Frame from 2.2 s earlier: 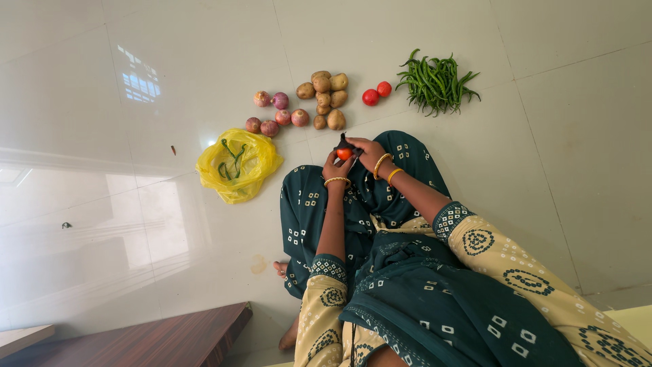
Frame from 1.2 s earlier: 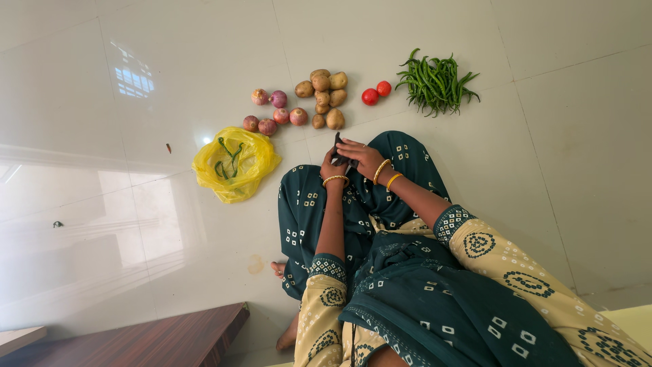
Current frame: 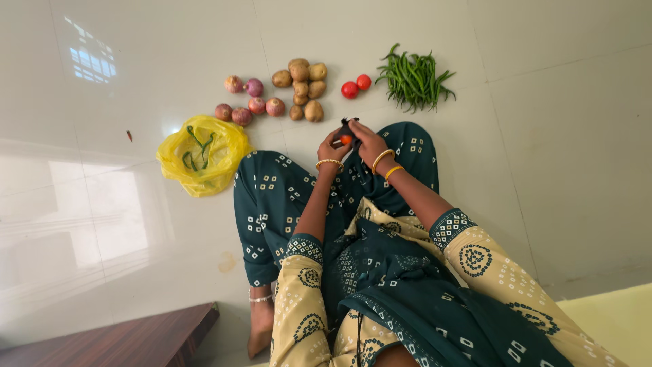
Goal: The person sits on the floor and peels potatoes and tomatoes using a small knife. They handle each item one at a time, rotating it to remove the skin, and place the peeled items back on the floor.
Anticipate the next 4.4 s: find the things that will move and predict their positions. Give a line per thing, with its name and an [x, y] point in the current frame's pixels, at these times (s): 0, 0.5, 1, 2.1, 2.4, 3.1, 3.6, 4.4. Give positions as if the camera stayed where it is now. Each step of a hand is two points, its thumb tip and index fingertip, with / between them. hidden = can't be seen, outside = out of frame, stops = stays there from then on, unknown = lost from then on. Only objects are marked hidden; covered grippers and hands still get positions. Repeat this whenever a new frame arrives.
orange-red tomato: [346, 140] [349, 141] [348, 143] [352, 140] [346, 142] [329, 145] stops
small black cloth: [347, 131] [361, 139] [362, 145] [362, 137] [354, 137] [335, 141] stops
left hand: [351, 142]/[340, 129] [356, 140]/[345, 130] [352, 143]/[344, 132] [358, 153]/[347, 135] [353, 151]/[341, 134] [336, 151]/[324, 138] stops
right hand: [363, 141]/[350, 123] [366, 147]/[359, 131] [368, 146]/[361, 136] [370, 140]/[360, 131] [357, 139]/[348, 127] [329, 156]/[327, 129] stops

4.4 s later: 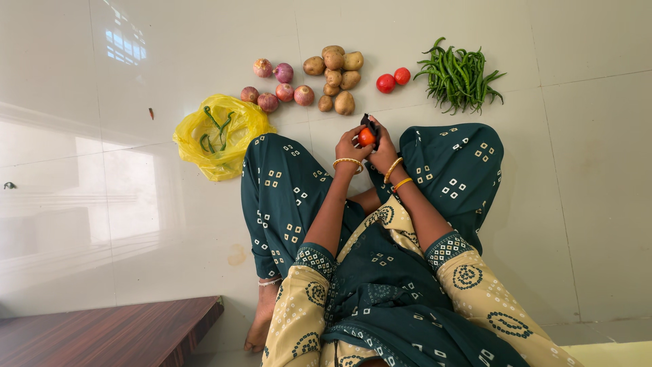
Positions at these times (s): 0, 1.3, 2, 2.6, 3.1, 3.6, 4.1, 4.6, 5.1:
left hand: [373, 145]/[362, 125] [366, 140]/[355, 131] [360, 130]/[353, 121] [371, 137]/[356, 125] [372, 136]/[363, 127] [373, 140]/[357, 130] [366, 142]/[357, 129] [366, 141]/[356, 125] [364, 133]/[364, 126]
right hand: [362, 149]/[370, 118] [361, 154]/[372, 116] [365, 148]/[368, 121] [368, 146]/[367, 130] [373, 144]/[375, 123] [375, 142]/[375, 120] [377, 145]/[373, 119] [371, 150]/[363, 122] [374, 142]/[369, 121]

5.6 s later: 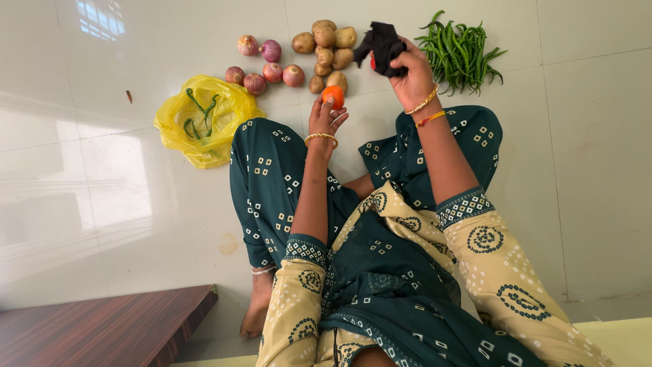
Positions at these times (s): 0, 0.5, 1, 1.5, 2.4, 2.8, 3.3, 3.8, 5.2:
orange-red tomato: [333, 98] [332, 97] [334, 96] [335, 98] [347, 104] [356, 115] [359, 118] stops
small black cloth: [382, 48] [384, 40] [388, 40] [400, 65] [376, 101] [367, 109] [370, 113] stops
left hand: [329, 99]/[329, 92] [330, 97]/[328, 90] [333, 98]/[329, 90] [332, 100]/[329, 90] [357, 111]/[343, 92] [366, 123]/[353, 101] [369, 125]/[356, 106] stops
right hand: [396, 61]/[386, 39] [392, 46]/[393, 39] [393, 51]/[399, 14] [401, 52]/[403, 14] [382, 97]/[372, 91] [368, 118]/[362, 106] [375, 119]/[364, 102] stops

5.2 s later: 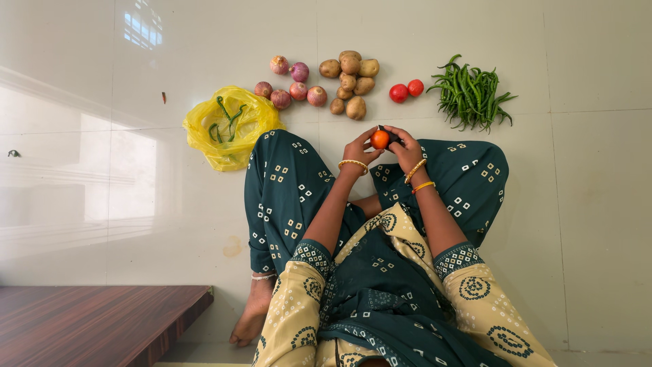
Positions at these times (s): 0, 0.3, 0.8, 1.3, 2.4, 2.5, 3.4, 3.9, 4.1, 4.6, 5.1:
orange-red tomato: [380, 140] [378, 143] [367, 138] [370, 141] [376, 144] [370, 147] [374, 139] [375, 136] [373, 135] [365, 140] [377, 140]
small black cloth: [392, 138] [390, 139] [382, 140] [382, 140] [386, 139] [375, 139] [387, 141] [388, 138] [386, 138] [382, 142] [389, 136]
left hand: [384, 152]/[375, 127] [385, 152]/[371, 134] [376, 141]/[361, 138] [380, 145]/[365, 140] [383, 156]/[373, 134] [380, 155]/[368, 140] [382, 149]/[368, 129] [379, 148]/[369, 128] [378, 142]/[367, 126] [376, 139]/[367, 130] [381, 149]/[373, 136]
right hand: [391, 145]/[386, 127] [391, 144]/[382, 129] [388, 147]/[377, 134] [388, 146]/[377, 134] [392, 147]/[380, 132] [386, 152]/[369, 139] [383, 149]/[378, 130] [387, 148]/[384, 125] [386, 146]/[383, 126] [386, 150]/[377, 134] [392, 144]/[385, 129]

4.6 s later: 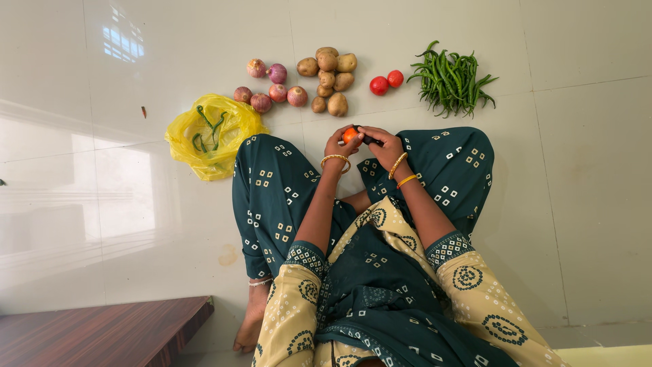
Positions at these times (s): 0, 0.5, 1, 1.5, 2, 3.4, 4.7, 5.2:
left hand: [361, 134]/[352, 126] [367, 144]/[358, 131] [367, 149]/[355, 135] [362, 148]/[350, 135] [362, 149]/[351, 137] [353, 131]/[350, 135] [364, 134]/[351, 115] [366, 131]/[354, 116]
right hand: [371, 144]/[361, 129] [377, 138]/[368, 123] [373, 141]/[365, 125] [367, 146]/[356, 131] [365, 150]/[351, 139] [367, 143]/[355, 125] [372, 140]/[362, 125] [375, 140]/[366, 126]

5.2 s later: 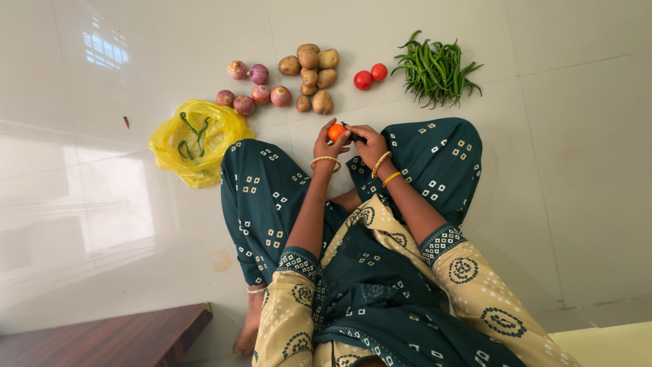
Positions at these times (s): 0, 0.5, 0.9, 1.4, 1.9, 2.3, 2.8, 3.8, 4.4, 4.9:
orange-red tomato: [337, 133] [340, 129] [328, 143] [310, 117] [314, 111] [318, 96] [332, 96] [350, 127] [362, 121] [360, 127]
small black cloth: [354, 135] [352, 128] [343, 139] [315, 108] [329, 112] [332, 90] [337, 87] [360, 127] [370, 122] [367, 127]
left hand: [348, 132]/[335, 117] [342, 134]/[330, 116] [339, 139]/[315, 134] [321, 120]/[295, 108] [324, 111]/[304, 104] [324, 97]/[306, 90] [339, 100]/[326, 89] [339, 150]/[332, 133] [374, 204]/[369, 181] [142, 263]/[149, 264]
right hand: [357, 140]/[347, 127] [360, 140]/[348, 123] [353, 145]/[338, 133] [322, 119]/[312, 102] [329, 110]/[324, 101] [333, 99]/[333, 84] [341, 100]/[341, 83] [350, 126]/[352, 118] [362, 120]/[366, 112] [361, 125]/[361, 119]

